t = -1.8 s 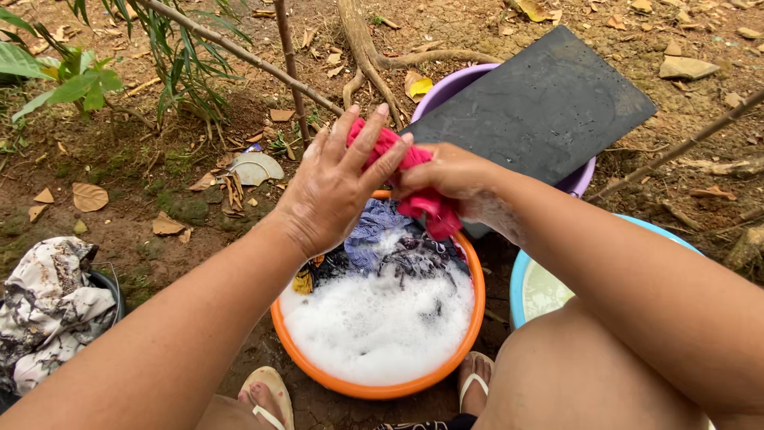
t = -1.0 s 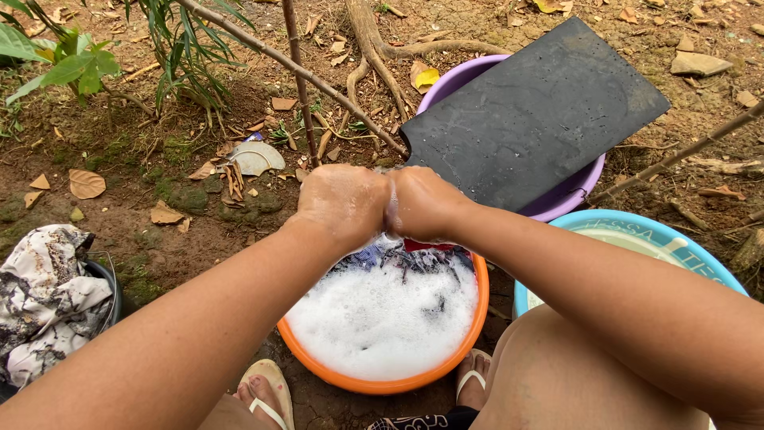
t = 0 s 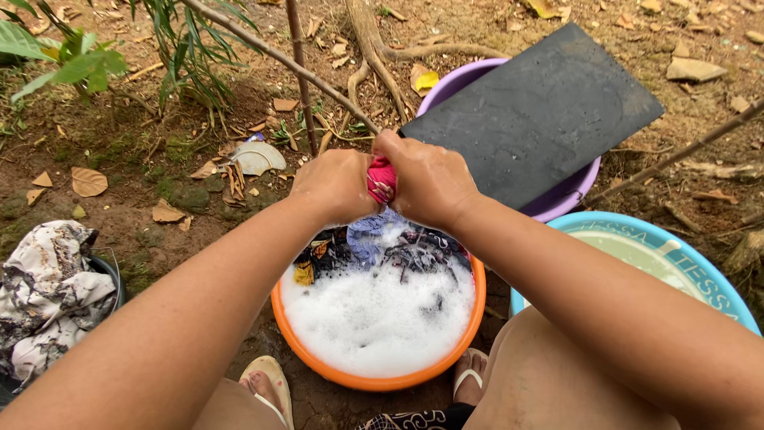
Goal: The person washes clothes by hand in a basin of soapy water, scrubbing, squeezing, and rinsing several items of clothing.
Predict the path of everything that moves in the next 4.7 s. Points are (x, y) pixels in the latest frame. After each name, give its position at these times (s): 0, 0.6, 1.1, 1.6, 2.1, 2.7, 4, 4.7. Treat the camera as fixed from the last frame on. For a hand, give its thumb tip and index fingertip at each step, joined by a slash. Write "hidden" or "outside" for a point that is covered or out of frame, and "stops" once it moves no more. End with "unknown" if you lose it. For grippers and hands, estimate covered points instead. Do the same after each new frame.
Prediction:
pink shorts: (381, 182) (374, 187) (370, 185) (393, 197) (368, 176) (394, 194) (363, 176) (361, 167)
left hand: (377, 203)/(368, 186) (347, 160)/(347, 151) (358, 159)/(350, 161) (355, 174)/(351, 170) (345, 131)/(348, 129) (345, 149)/(361, 147) (366, 188)/(356, 152) (346, 159)/(355, 143)
right hand: (387, 186)/(382, 154) (385, 189)/(368, 156) (383, 146)/(382, 153) (392, 134)/(394, 141) (403, 164)/(390, 157) (417, 110)/(406, 120) (406, 128)/(390, 132) (395, 131)/(382, 133)

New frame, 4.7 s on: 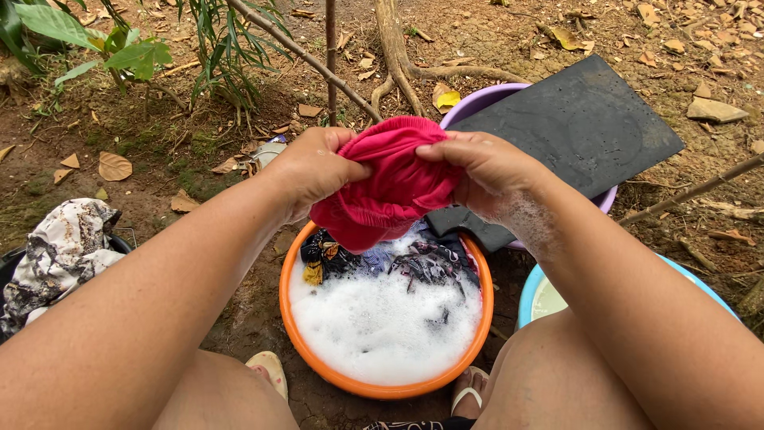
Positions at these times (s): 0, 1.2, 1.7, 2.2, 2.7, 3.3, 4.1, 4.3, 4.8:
pink shorts: (388, 179) (374, 200) (374, 200) (406, 182) (381, 208) (402, 186) (409, 181) (403, 179) (360, 175)
left hand: (374, 170)/(384, 156) (384, 132)/(401, 140) (369, 213)/(382, 175) (332, 169)/(336, 171) (380, 157)/(384, 153) (352, 161)/(357, 153) (383, 156)/(396, 144) (371, 124)/(392, 130) (346, 93)/(381, 113)
right hand: (424, 147)/(411, 149) (405, 167)/(417, 170) (435, 130)/(435, 139) (491, 88)/(478, 89) (390, 213)/(386, 182) (421, 146)/(407, 136) (441, 124)/(419, 128) (431, 134)/(420, 130) (406, 162)/(410, 167)

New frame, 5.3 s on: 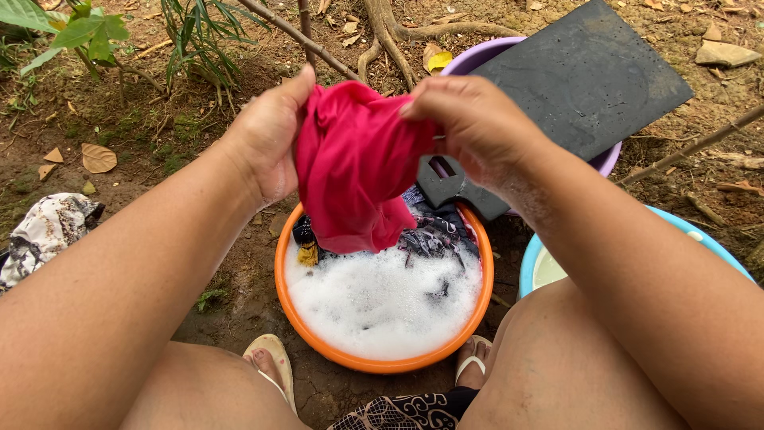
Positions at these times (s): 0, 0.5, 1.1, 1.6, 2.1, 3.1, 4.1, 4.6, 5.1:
pink shorts: (356, 161) (380, 151) (364, 187) (402, 169) (362, 163) (384, 156) (434, 122) (418, 197) (397, 189)
left hand: (305, 68)/(338, 102) (303, 41)/(353, 93) (397, 96)/(404, 176) (356, 187)/(337, 168) (362, 132)/(333, 107) (362, 177)/(350, 113) (358, 118)/(419, 63) (389, 163)/(395, 145) (383, 197)/(376, 194)
right hand: (403, 108)/(412, 113) (429, 102)/(441, 90) (370, 142)/(385, 102) (461, 77)/(448, 77) (429, 106)/(427, 100) (396, 151)/(398, 133) (417, 119)/(400, 121) (389, 216)/(392, 200) (407, 200)/(406, 185)

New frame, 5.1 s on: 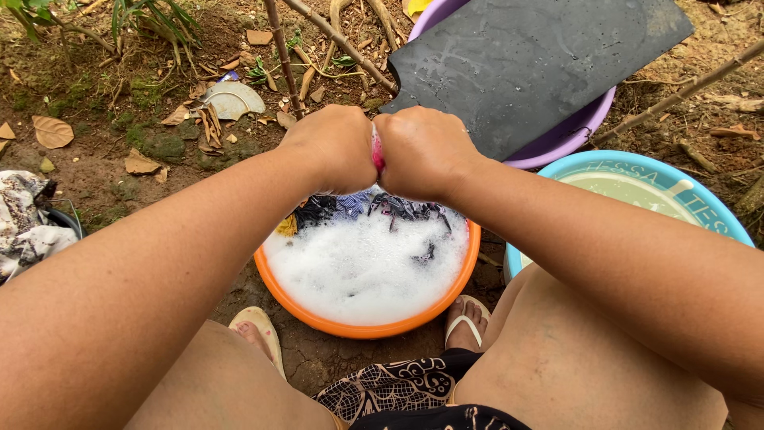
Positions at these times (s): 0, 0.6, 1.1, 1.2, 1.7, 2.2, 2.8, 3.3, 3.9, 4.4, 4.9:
pink shorts: (377, 155) (387, 161) (452, 145) (480, 142) (582, 184) (600, 212) stops
black and pink floral garment: (408, 210) (408, 210) (408, 210) (408, 210) (408, 210) (408, 210) (408, 210) (408, 210) (408, 210) (385, 205) (365, 213)
left hand: (361, 166)/(353, 163) (384, 191)/(371, 169) (484, 159)/(454, 148) (516, 156)/(489, 139) (598, 200)/(585, 181) (622, 186)/(590, 167) (468, 187)/(464, 189) (379, 271)/(366, 232) (345, 290)/(347, 292) (359, 285)/(337, 276) (367, 222)/(365, 197)
right hand: (388, 168)/(386, 152) (396, 173)/(393, 140) (490, 185)/(489, 139) (522, 181)/(517, 139) (650, 162)/(638, 144) (657, 155)/(653, 140) (509, 207)/(496, 184) (403, 254)/(386, 227) (407, 271)/(407, 272) (380, 240)/(375, 235) (376, 187)/(370, 172)

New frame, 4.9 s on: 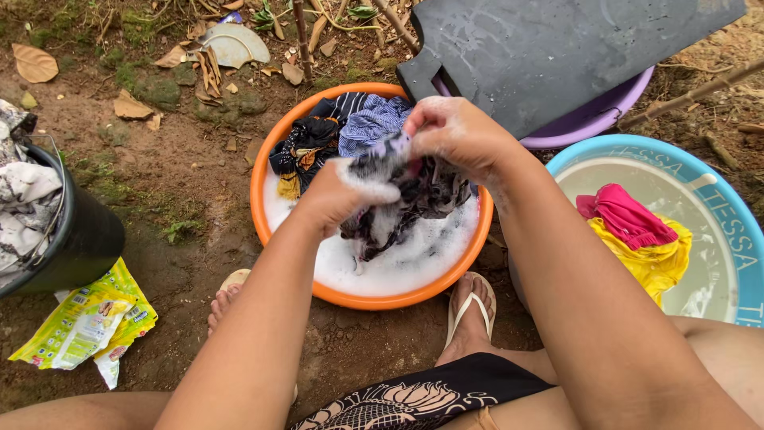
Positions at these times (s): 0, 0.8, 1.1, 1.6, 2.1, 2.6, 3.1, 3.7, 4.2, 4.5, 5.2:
black and pink floral garment: (403, 191) (405, 202) (428, 201) (439, 194) (375, 156) (428, 192) (437, 201) (441, 147) (458, 111) (404, 191) (413, 200)
left hand: (395, 197)/(393, 168) (366, 230)/(346, 186) (345, 241)/(347, 243) (347, 223)/(348, 222) (350, 66)/(362, 82) (331, 115)/(346, 118) (345, 121)/(362, 139) (427, 49)/(409, 54) (434, 120)/(443, 105) (357, 53)/(390, 72) (387, 59)/(408, 62)
right hand: (411, 160)/(407, 143) (397, 253)/(369, 198) (405, 236)/(402, 235) (408, 236)/(402, 217) (362, 121)/(360, 104) (341, 150)/(351, 142) (343, 152)/(364, 175) (442, 81)/(452, 73) outside (364, 101)/(394, 108) (401, 63)/(408, 72)

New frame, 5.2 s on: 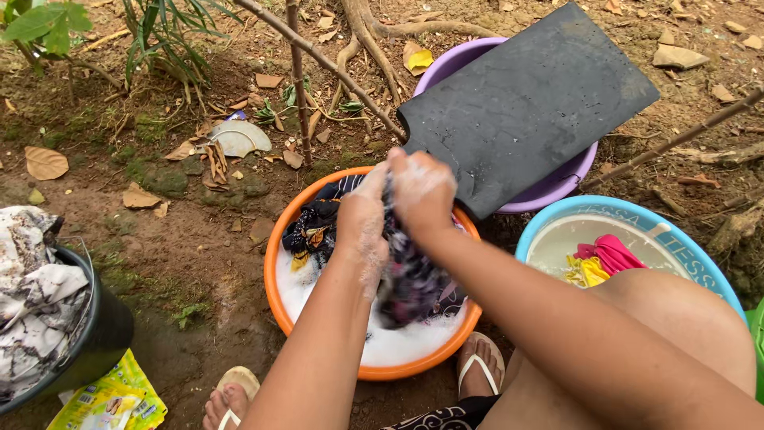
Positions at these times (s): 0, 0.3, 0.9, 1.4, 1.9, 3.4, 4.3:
black and pink floral garment: (412, 269) (400, 225) (376, 180) (399, 236) (384, 228) (370, 170) (354, 190)
left hand: (382, 160)/(398, 160) (417, 198)/(359, 120) (309, 100)/(334, 93) (360, 166)/(383, 168) (356, 163)/(373, 173) (339, 120)/(351, 112) (373, 166)/(382, 171)
right hand: (391, 158)/(397, 164) (395, 117)/(404, 134) (416, 170)/(392, 201) (381, 160)/(387, 162) (374, 168)/(388, 175) (406, 230)/(391, 205) (378, 200)/(390, 207)

